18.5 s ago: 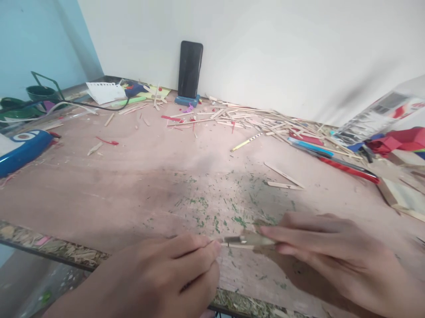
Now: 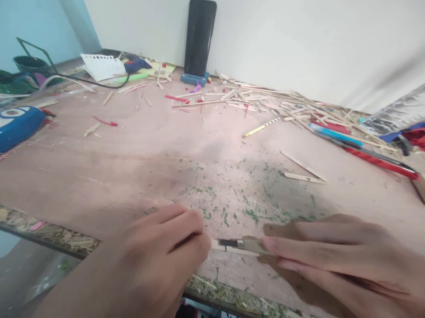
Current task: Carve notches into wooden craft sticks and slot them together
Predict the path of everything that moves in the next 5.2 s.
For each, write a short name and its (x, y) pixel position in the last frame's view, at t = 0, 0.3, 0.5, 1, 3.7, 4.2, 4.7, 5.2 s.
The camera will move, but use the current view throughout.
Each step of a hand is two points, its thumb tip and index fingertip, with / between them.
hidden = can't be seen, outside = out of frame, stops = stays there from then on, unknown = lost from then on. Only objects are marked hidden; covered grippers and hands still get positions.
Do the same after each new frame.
craft knife with pale handle: (254, 245) (255, 245) (255, 245) (260, 236) (250, 233) (255, 231) (261, 228) (266, 231)
marked wooden craft stick: (226, 249) (226, 249) (226, 248) (230, 251) (222, 239) (222, 239) (229, 243) (231, 268)
left hand: (182, 243)/(195, 272) (182, 240)/(193, 273) (183, 237)/(198, 265) (188, 238)/(217, 250) (191, 235)/(213, 243) (189, 235)/(214, 244) (189, 239)/(213, 239) (231, 293)/(226, 246)

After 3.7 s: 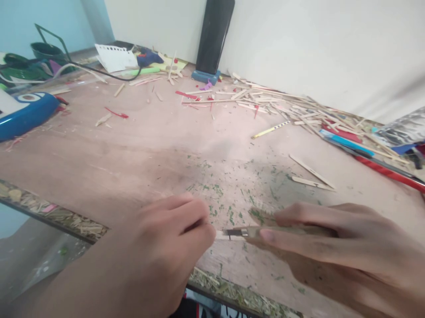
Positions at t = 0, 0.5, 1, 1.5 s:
craft knife with pale handle: (256, 234) (261, 232) (267, 229) (272, 233)
marked wooden craft stick: (228, 237) (227, 237) (235, 241) (236, 266)
left hand: (197, 230)/(218, 240) (195, 231)/(219, 242) (195, 234)/(219, 236) (236, 290)/(231, 244)

